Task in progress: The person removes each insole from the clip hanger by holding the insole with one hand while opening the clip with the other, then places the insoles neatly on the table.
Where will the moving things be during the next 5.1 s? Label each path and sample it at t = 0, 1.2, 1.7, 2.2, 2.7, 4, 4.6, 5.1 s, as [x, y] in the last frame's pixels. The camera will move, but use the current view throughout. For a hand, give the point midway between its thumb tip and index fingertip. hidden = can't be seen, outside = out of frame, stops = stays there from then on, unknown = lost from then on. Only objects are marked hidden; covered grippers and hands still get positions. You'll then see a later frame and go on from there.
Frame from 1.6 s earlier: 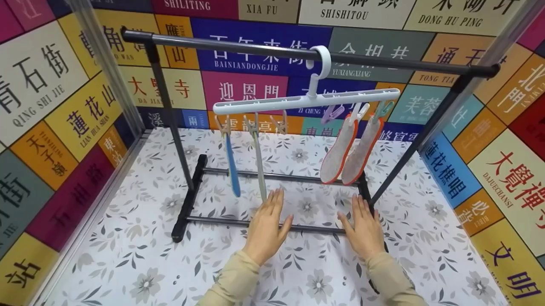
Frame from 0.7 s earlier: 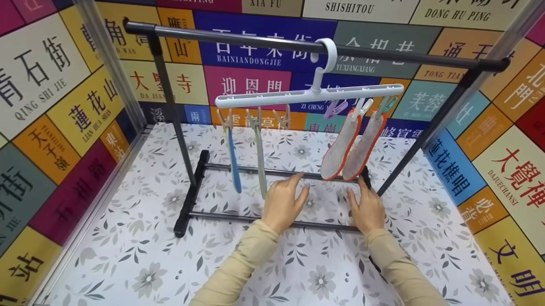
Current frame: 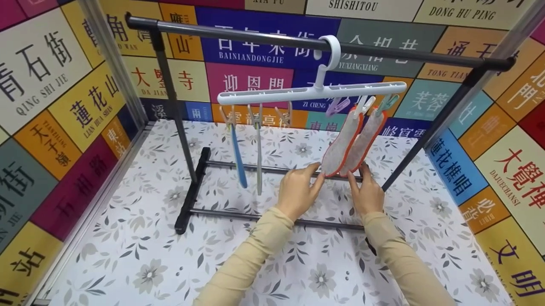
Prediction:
orange and grey insole: [363, 144] [370, 152] [378, 167] [378, 174] [366, 198] [369, 205] [392, 207] [396, 205]
left hand: [327, 165] [356, 162] [373, 163] [391, 153] [399, 143] [388, 141] [394, 140] [388, 147]
right hand: [360, 165] [362, 179] [369, 193] [368, 199] [368, 208] [376, 229] [396, 237] [400, 234]

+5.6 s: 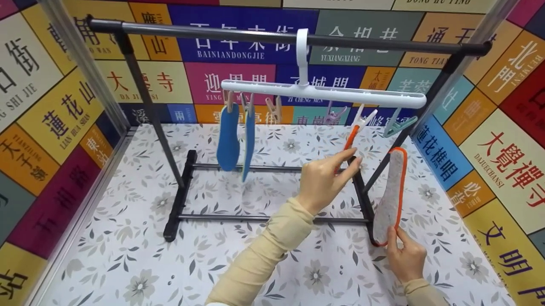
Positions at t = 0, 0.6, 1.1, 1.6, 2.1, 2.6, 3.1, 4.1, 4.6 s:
orange and grey insole: [391, 197] [398, 208] [396, 211] [385, 208] [379, 196] [378, 194] [377, 194] [381, 202] [381, 202]
left hand: [362, 152] [325, 156] [319, 164] [315, 166] [313, 168] [310, 168] [312, 169] [309, 162] [310, 151]
right hand: [397, 224] [410, 227] [410, 222] [396, 218] [391, 214] [385, 209] [384, 211] [355, 193] [339, 186]

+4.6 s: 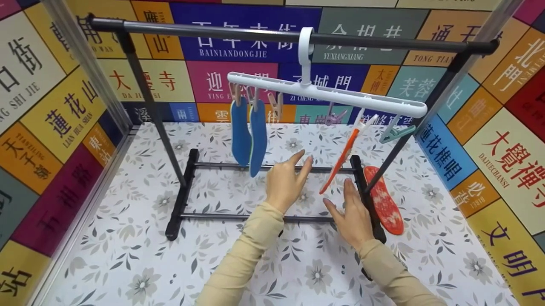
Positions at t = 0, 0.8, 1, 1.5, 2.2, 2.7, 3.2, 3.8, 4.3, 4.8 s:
orange and grey insole: [341, 159] [341, 159] [341, 159] [343, 167] [336, 181] [335, 181] [338, 186] [355, 185] [355, 185] [359, 185]
left hand: [313, 150] [329, 132] [336, 129] [360, 125] [373, 117] [370, 115] [363, 121] [365, 122] [351, 128] [333, 145]
right hand: [341, 186] [333, 175] [333, 173] [337, 175] [335, 183] [336, 190] [338, 210] [348, 215] stops

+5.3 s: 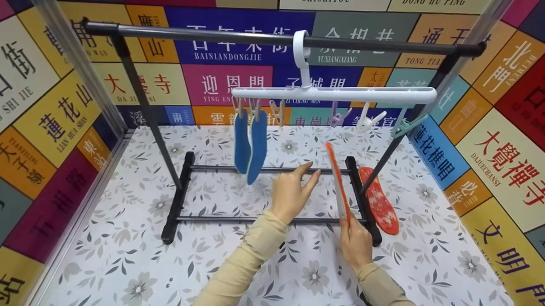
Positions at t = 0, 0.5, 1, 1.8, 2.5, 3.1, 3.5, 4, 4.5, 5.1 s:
orange and grey insole: [339, 184] [337, 190] [352, 199] [391, 220] [407, 213] [392, 193] [380, 191] [377, 193] [377, 195] [378, 199]
left hand: [321, 163] [320, 171] [320, 182] [315, 185] [306, 188] [300, 190] [297, 191] [294, 191] [292, 192] [284, 190]
right hand: [348, 213] [357, 214] [372, 223] [413, 241] [426, 229] [408, 198] [395, 193] [383, 200] [382, 200] [359, 196]

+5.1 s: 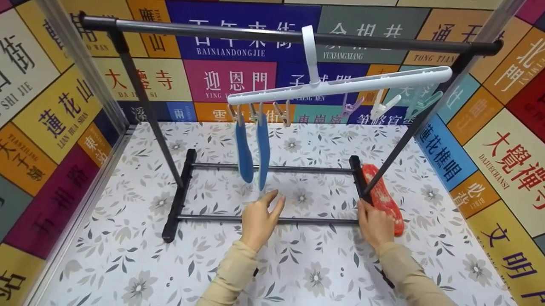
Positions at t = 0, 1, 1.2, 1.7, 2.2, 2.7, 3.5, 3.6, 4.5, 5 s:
blue and pale green insole: [263, 150] [263, 150] [263, 150] [263, 150] [263, 150] [260, 148] [260, 161] [259, 161] [266, 172] [278, 176]
left hand: [287, 190] [252, 173] [248, 168] [240, 146] [244, 123] [256, 114] [267, 113] [267, 114] stops
right hand: [363, 197] [306, 183] [299, 179] [279, 169] [266, 163] [267, 158] [269, 167] [268, 167] [278, 191] [290, 195]

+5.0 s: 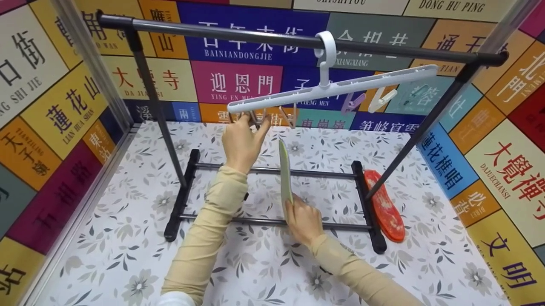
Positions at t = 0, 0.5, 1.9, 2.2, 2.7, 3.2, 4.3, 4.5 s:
blue and pale green insole: [285, 178] [292, 180] [310, 192] [323, 199] [353, 210] [388, 223] [416, 216] [412, 209]
left hand: [270, 118] [267, 120] [270, 169] [273, 175] [275, 178] [278, 184] [278, 189] [277, 189]
right hand: [293, 197] [298, 204] [331, 205] [343, 215] [375, 227] [410, 242] [433, 225] [427, 218]

